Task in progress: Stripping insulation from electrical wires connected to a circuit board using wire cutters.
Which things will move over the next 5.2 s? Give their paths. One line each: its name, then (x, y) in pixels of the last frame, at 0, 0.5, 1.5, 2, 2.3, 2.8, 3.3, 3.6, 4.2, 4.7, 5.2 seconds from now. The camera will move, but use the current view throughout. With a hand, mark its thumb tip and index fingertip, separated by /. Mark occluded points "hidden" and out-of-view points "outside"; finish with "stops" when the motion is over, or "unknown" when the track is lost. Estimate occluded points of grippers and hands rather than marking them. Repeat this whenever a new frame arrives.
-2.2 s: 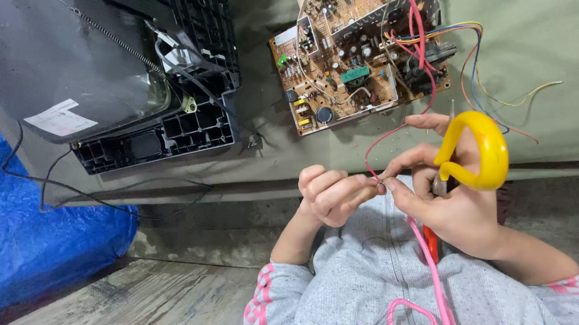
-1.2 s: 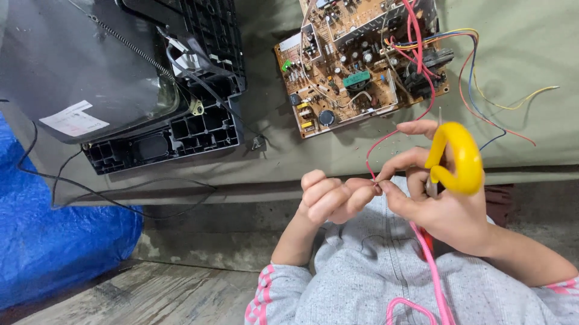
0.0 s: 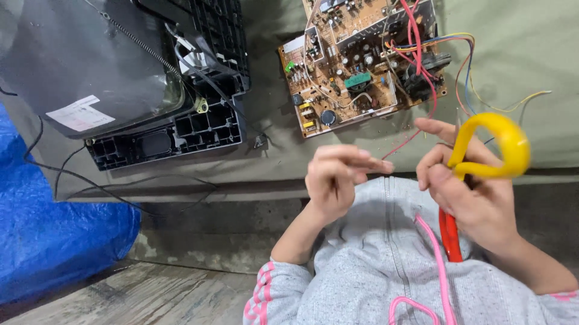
scissors with yellow and red handles: (454, 176) (450, 161) (457, 185) (445, 203) (443, 207) (440, 195) (433, 186) (429, 185) (423, 189) (413, 190) (416, 188)
thin red wire: (416, 134) (413, 125) (407, 127) (403, 123) (398, 124) (393, 125) (394, 125) (403, 126) (403, 122) (410, 128) (414, 132)
left hand: (350, 166)/(356, 182) (339, 167)/(337, 148) (388, 172)/(393, 166) (374, 163)/(395, 163) (375, 165)/(397, 161) (366, 168)/(394, 160) (375, 160)/(392, 157) (377, 161)/(398, 156) (394, 197)/(401, 159) (390, 191)/(392, 180) (391, 182)/(384, 186)
right hand: (434, 168)/(422, 135) (431, 158)/(454, 94) (457, 175)/(434, 123) (440, 207)/(407, 162) (437, 215)/(408, 168) (453, 204)/(415, 163) (448, 188)/(416, 157) (440, 197)/(421, 154) (417, 206)/(423, 163) (403, 197)/(413, 165) (404, 196)/(417, 164)

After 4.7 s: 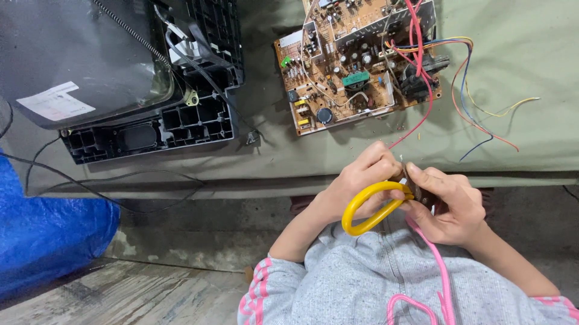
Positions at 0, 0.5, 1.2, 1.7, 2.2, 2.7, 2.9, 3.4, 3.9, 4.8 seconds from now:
scissors with yellow and red handles: (413, 192) (415, 191) (442, 196) (430, 198) (424, 195) (404, 203) (400, 199) (455, 161) (434, 118) (461, 94)
thin red wire: (413, 130) (416, 134) (407, 127) (395, 123) (403, 125) (409, 133) (415, 137) (425, 124) (425, 101) (440, 99)
left hand: (395, 194)/(394, 182) (395, 184)/(385, 188) (390, 170)/(402, 169) (387, 166)/(396, 163) (397, 180)/(397, 171) (384, 174)/(378, 186) (380, 186)/(375, 193) (344, 137)/(374, 153) (359, 144)/(366, 147) (381, 225)/(403, 170)
right hand: (401, 199)/(413, 167) (403, 198)/(417, 166) (457, 205)/(424, 146) (446, 211)/(408, 164) (438, 209)/(409, 169) (402, 215)/(405, 172) (399, 211)/(409, 172) (437, 168)/(466, 127) (433, 140)/(519, 128) (411, 161)/(459, 104)

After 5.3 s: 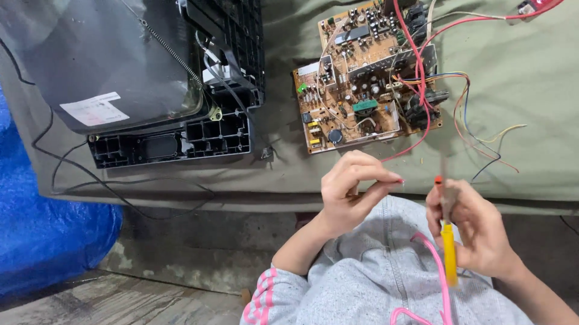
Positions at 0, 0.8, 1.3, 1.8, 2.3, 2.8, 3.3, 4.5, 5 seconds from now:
scissors with yellow and red handles: (446, 206) (444, 214) (438, 208) (434, 212) (435, 213) (432, 208) stops
thin red wire: (413, 146) (404, 139) (405, 139) (417, 140) (423, 141) (418, 139) stops
left hand: (397, 182)/(394, 176) (387, 181)/(399, 175) (389, 185)/(398, 179) (395, 188)/(397, 185) (387, 187)/(403, 187) (383, 186)/(403, 186) (397, 196)/(398, 194) (389, 188)/(404, 184) (388, 191)/(394, 189)
right hand: (430, 236)/(434, 202) (420, 240)/(461, 219) (414, 236)/(453, 210) (409, 234)/(453, 214) (411, 228)/(453, 210) (460, 197)/(460, 206) (408, 230)/(453, 199) (413, 239)/(443, 198) (414, 228)/(444, 199)

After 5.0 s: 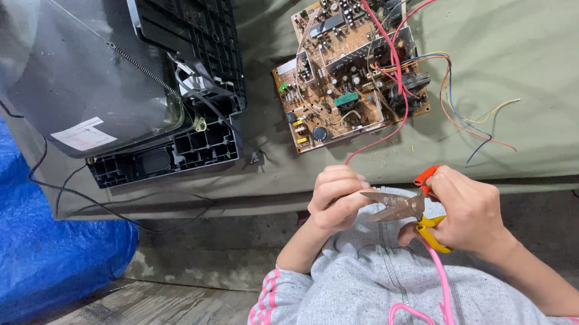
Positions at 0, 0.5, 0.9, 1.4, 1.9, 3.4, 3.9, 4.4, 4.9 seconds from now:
scissors with yellow and red handles: (413, 206) (414, 207) (416, 205) (430, 200) (411, 206) (410, 200) (411, 201) (410, 201) (426, 199)
left hand: (360, 197)/(368, 194) (362, 192)/(369, 191) (356, 194)/(372, 188) (366, 177)/(374, 182) (371, 190)/(373, 189) (348, 179)/(369, 182) (347, 181)/(368, 183) (343, 185)/(364, 185) (348, 178)/(365, 186)
right hand: (398, 228)/(429, 194) (393, 234)/(440, 195) (394, 222)/(447, 194) (410, 230)/(438, 198) (388, 243)/(426, 205) (387, 231)/(437, 190) (388, 229)/(436, 191) (391, 216)/(442, 193) (400, 215)/(446, 199)

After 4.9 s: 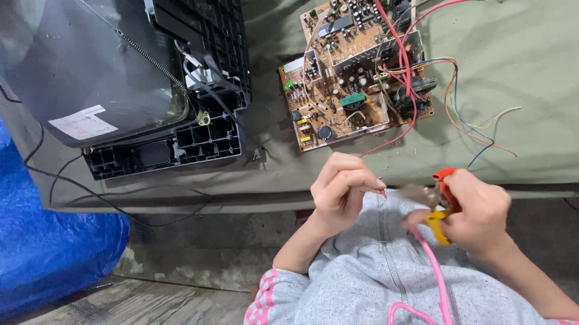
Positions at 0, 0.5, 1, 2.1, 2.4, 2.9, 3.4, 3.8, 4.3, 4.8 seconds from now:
scissors with yellow and red handles: (432, 200) (501, 155) (508, 153) (447, 122) (420, 125) (408, 134) (392, 188) (386, 168) (380, 162) (379, 193)
thin red wire: (396, 139) (403, 139) (406, 139) (408, 118) (403, 115) (373, 193) (400, 146) (401, 145) (399, 146) (403, 149)
left hand: (361, 176)/(378, 184) (399, 178)/(394, 178) (402, 182)/(399, 180) (357, 191)/(359, 186) (357, 192)/(358, 200) (352, 201)/(349, 196) (341, 211)/(338, 214) (332, 214)/(330, 211) (339, 214)/(332, 213) (332, 212)/(326, 213)
right hand: (406, 215)/(452, 201) (409, 186)/(443, 172) (416, 181)/(448, 172) (381, 178)/(404, 161) (379, 184)/(399, 175) (372, 191)/(393, 176) (355, 207)/(384, 188) (355, 206)/(374, 185) (354, 205)/(372, 183) (346, 205)/(373, 190)

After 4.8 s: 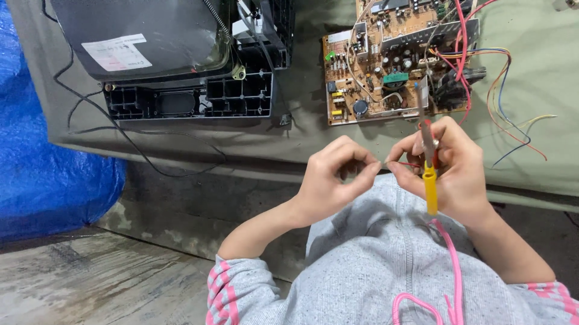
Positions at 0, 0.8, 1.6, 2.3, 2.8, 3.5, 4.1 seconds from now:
scissors with yellow and red handles: (428, 155) (434, 137) (433, 159) (437, 148) (423, 166) (430, 143) (430, 153)
left hand: (377, 166)/(370, 167) (386, 165)/(382, 164) (381, 162)/(380, 172) (393, 165)/(385, 162) (387, 165)/(370, 178) (395, 160)/(390, 160) (386, 156)/(375, 163)
right hand: (389, 164)/(422, 152) (395, 166)/(424, 150) (398, 165)/(436, 152) (399, 168)/(431, 152) (394, 181)/(422, 154) (398, 164)/(423, 149) (395, 161)/(426, 149)

